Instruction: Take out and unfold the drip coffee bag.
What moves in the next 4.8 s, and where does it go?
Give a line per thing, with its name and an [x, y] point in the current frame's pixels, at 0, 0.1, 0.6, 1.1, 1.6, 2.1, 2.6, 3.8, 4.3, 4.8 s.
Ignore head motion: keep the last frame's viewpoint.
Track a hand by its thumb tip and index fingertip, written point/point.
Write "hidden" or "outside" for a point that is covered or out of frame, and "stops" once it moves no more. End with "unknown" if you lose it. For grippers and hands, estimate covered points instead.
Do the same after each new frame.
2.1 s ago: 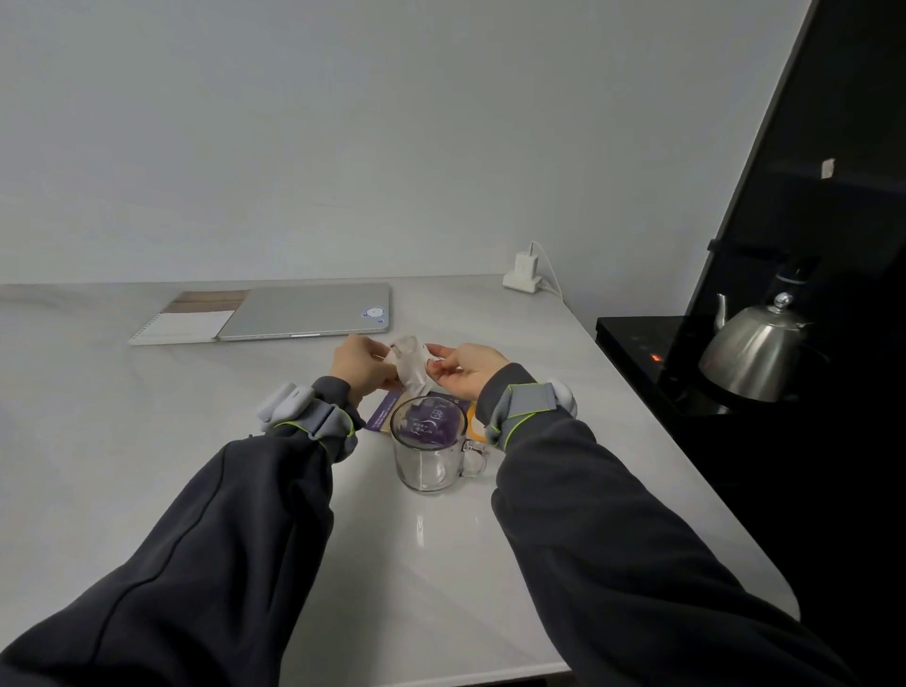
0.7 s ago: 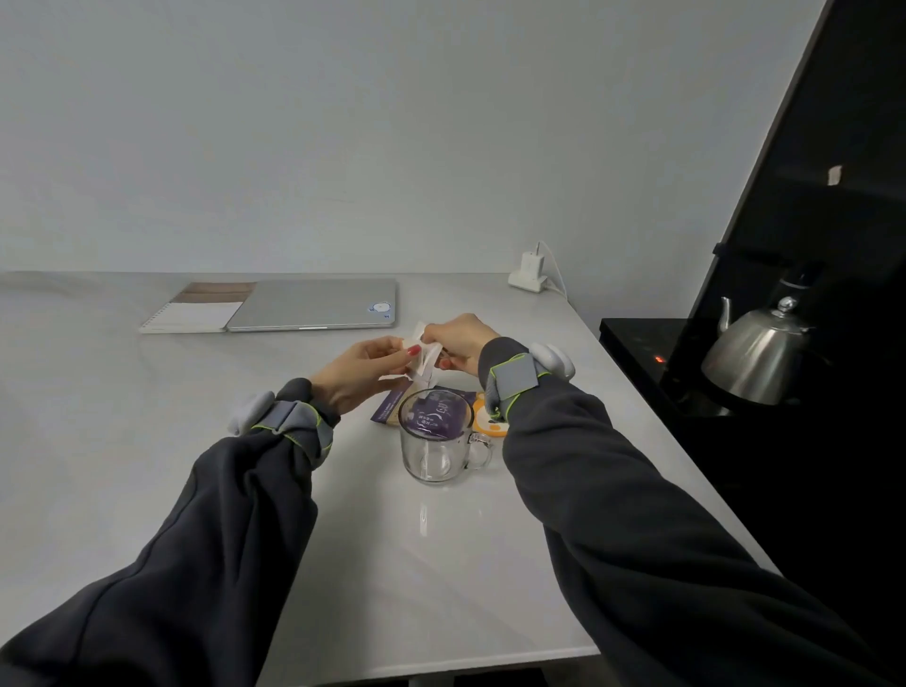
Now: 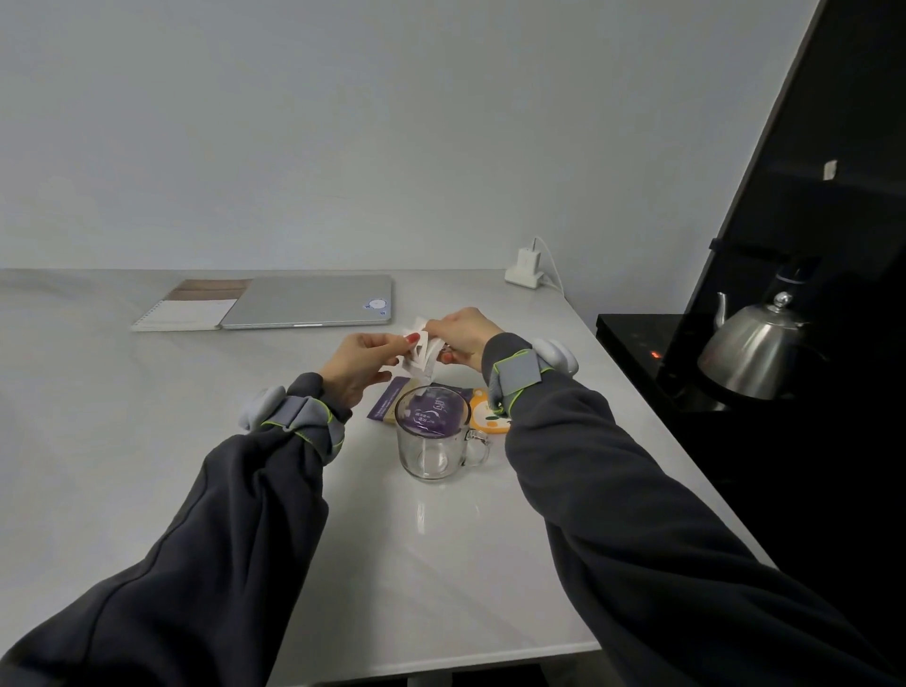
left hand: [419, 336]/[417, 354] [419, 340]/[419, 351] [435, 338]/[426, 350] [428, 337]/[427, 352] [428, 318]/[423, 350] [406, 336]/[420, 337] [414, 324]/[423, 341] [428, 332]/[429, 350] [420, 334]/[417, 347] [398, 352]/[400, 361]
right hand: [425, 329]/[428, 335] [427, 330]/[431, 336] [433, 333]/[430, 338] [437, 337]/[434, 339] [429, 338]/[426, 344] [437, 342]/[422, 328] [433, 327]/[430, 324] [423, 328]/[425, 334] [458, 354]/[433, 339] [469, 377]/[440, 353]

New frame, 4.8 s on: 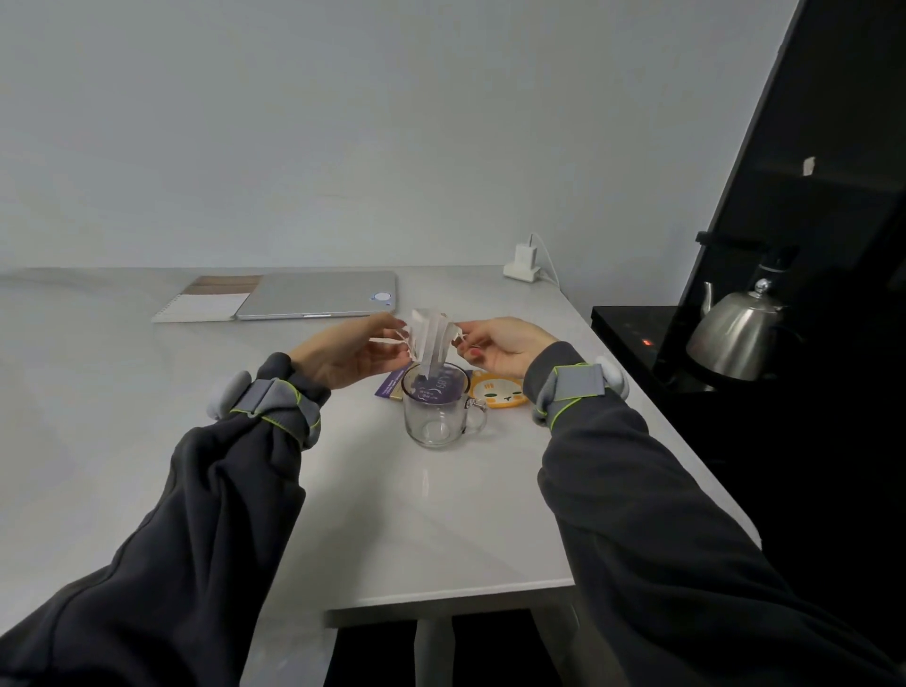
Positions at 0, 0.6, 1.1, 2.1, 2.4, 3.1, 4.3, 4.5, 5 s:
white drip coffee bag: [430, 343] [437, 365] [438, 368] [444, 369] [439, 378] [435, 365] [442, 367] [442, 370] [435, 374]
left hand: [405, 327]/[406, 335] [399, 370]/[409, 366] [400, 374]/[407, 372] [412, 372]/[425, 366] [415, 365]/[424, 366] [445, 387]/[422, 359] [423, 379]/[424, 371] [415, 376]/[415, 376] [393, 398]/[389, 394]
right hand: [469, 353]/[442, 332] [481, 375]/[456, 357] [482, 376]/[458, 357] [443, 329]/[444, 338] [426, 356]/[429, 354] [443, 344]/[444, 344] [449, 345]/[451, 346] [452, 353]/[454, 354] [451, 348]/[446, 356]

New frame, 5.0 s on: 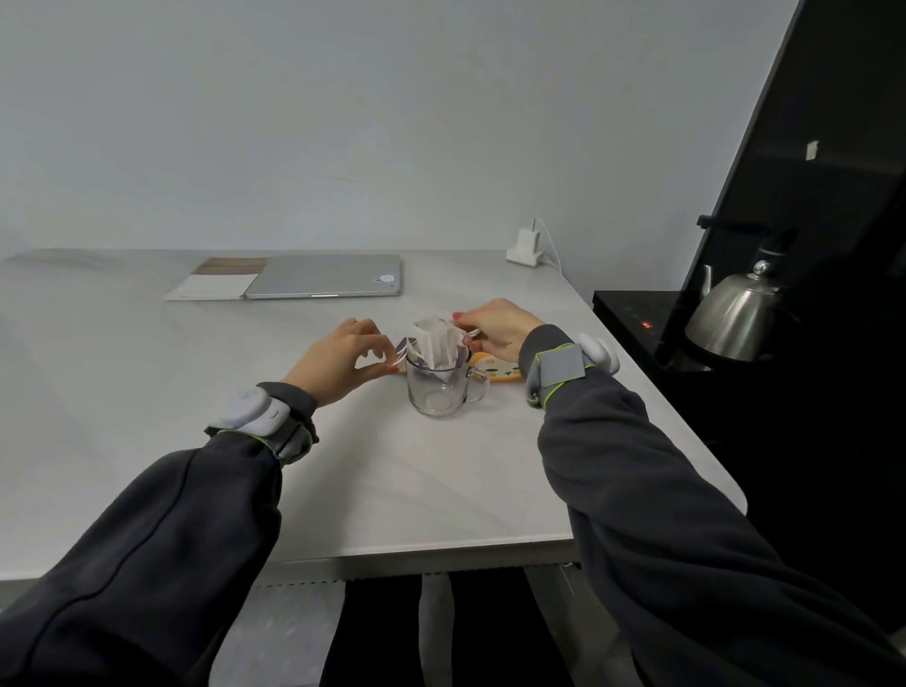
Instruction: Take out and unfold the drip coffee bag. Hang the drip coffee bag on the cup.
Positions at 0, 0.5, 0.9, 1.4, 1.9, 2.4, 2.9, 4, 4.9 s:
white drip coffee bag: [437, 346] [440, 353] [441, 352] [441, 351] [441, 351] [443, 349] [457, 341] [648, 277] [634, 286]
clear glass mug: [437, 381] [437, 381] [437, 381] [437, 381] [437, 381] [441, 380] [456, 368] [642, 300] [628, 308]
stainless steel kettle: [735, 316] [735, 316] [735, 316] [735, 316] [735, 316] [735, 316] [735, 316] [745, 306] [759, 267]
left hand: [397, 367]/[394, 363] [405, 383]/[395, 381] [415, 382]/[401, 387] [418, 363]/[411, 381] [417, 336]/[403, 363] [446, 379]/[395, 320] [478, 392]/[463, 347] [667, 311]/[647, 284] [656, 318]/[628, 291]
right hand: [453, 322]/[448, 329] [478, 367]/[459, 349] [471, 366]/[466, 360] [455, 325]/[464, 352] [449, 318]/[460, 350] [484, 328]/[481, 331] [503, 325]/[495, 326] [785, 297]/[800, 312] [829, 269]/[805, 281]

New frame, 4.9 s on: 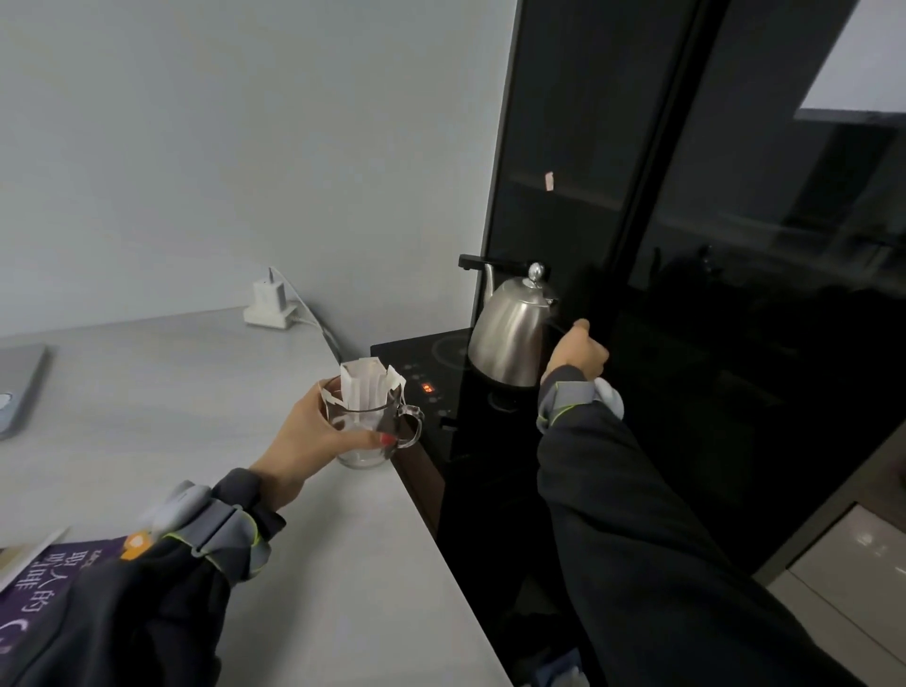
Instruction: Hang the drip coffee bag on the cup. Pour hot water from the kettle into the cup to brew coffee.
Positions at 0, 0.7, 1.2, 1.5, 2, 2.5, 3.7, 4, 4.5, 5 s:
white drip coffee bag: [367, 390] [130, 571] outside outside outside outside outside outside outside outside
clear glass mug: [364, 424] [130, 627] outside outside outside outside outside outside outside outside
stainless steel kettle: [512, 333] [368, 425] [83, 662] outside outside outside outside outside outside outside
left hand: [393, 444]/[368, 388] outside/[154, 561] outside outside outside outside outside outside outside outside
right hand: [577, 325]/[558, 343] [470, 356]/[472, 378] [299, 417]/[307, 459] [231, 447]/[251, 531] [210, 455]/[226, 488] [155, 461]/[165, 491] [164, 471]/[191, 514] [180, 469]/[203, 529] [209, 458]/[235, 527] [184, 470]/[199, 567]

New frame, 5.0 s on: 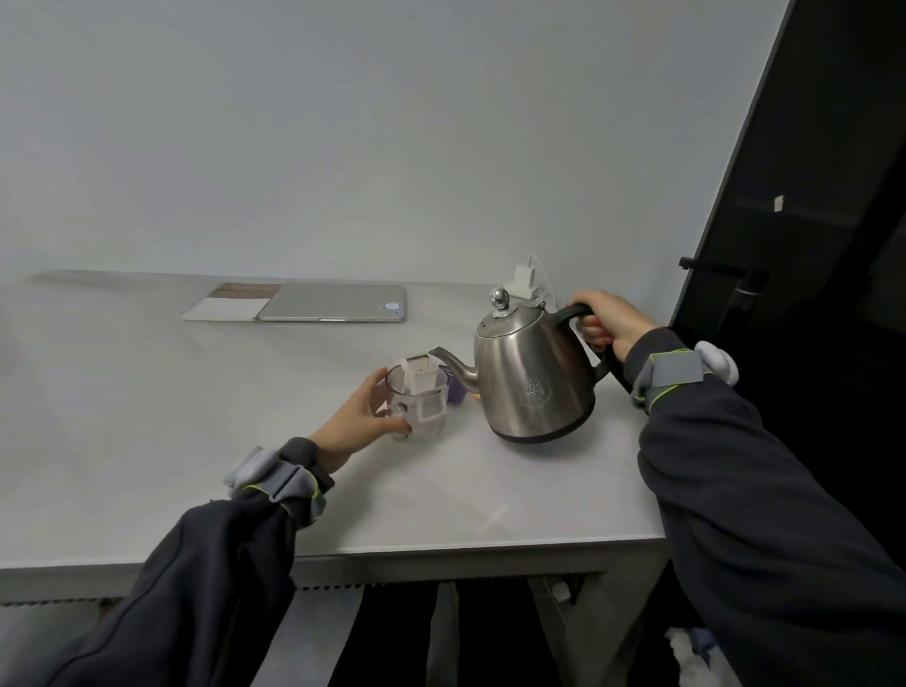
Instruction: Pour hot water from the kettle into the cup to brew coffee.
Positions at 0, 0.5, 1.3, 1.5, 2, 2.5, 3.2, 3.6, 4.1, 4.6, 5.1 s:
left hand: [414, 438]/[403, 374] [392, 411]/[386, 389] [384, 400]/[397, 420] [386, 400]/[399, 416] [385, 400]/[398, 414] [387, 398]/[396, 414] [389, 399]/[398, 414] [388, 400]/[398, 414] [389, 395]/[399, 413] [385, 389]/[391, 408] [377, 381]/[385, 396]
right hand: [568, 302]/[598, 320] [563, 297]/[576, 303] [563, 296]/[582, 300] [566, 295]/[583, 300] [567, 294]/[582, 298] [566, 293]/[577, 295] [564, 294]/[581, 296] [566, 298]/[583, 301] [565, 306]/[585, 312] [567, 310]/[588, 321] [558, 313]/[582, 319]

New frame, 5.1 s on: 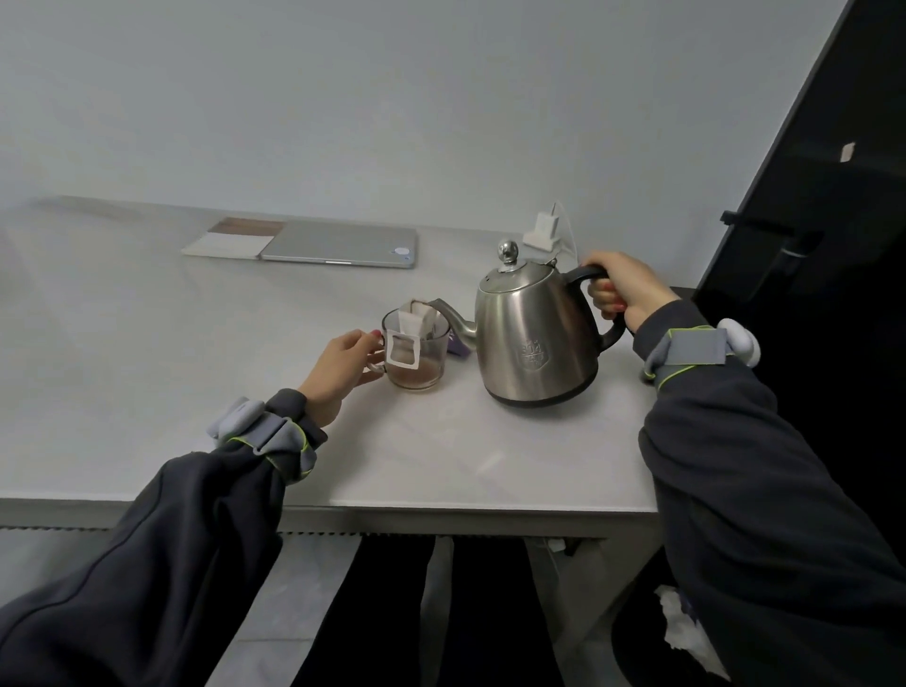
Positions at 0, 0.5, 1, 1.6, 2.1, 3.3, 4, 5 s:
white drip coffee bag: [413, 329] [410, 328] [410, 311] [413, 284] [414, 294] [418, 323] [425, 326] [425, 326]
clear glass mug: [416, 350] [412, 349] [413, 335] [415, 308] [416, 317] [418, 346] stops
stainless steel kettle: [535, 333] [529, 318] [534, 310] [543, 294] [544, 296] [543, 316] [545, 321] [552, 321]
left hand: [378, 331]/[386, 347] [377, 324]/[387, 341] [377, 309]/[394, 325] [379, 282]/[394, 295] [381, 290]/[394, 306] [386, 331]/[394, 351] [396, 338]/[402, 354] [388, 337]/[398, 353]
right hand: [582, 265]/[609, 273] [576, 246]/[604, 263] [584, 239]/[613, 258] [599, 225]/[627, 234] [600, 227]/[627, 235] [588, 240]/[608, 250] stops

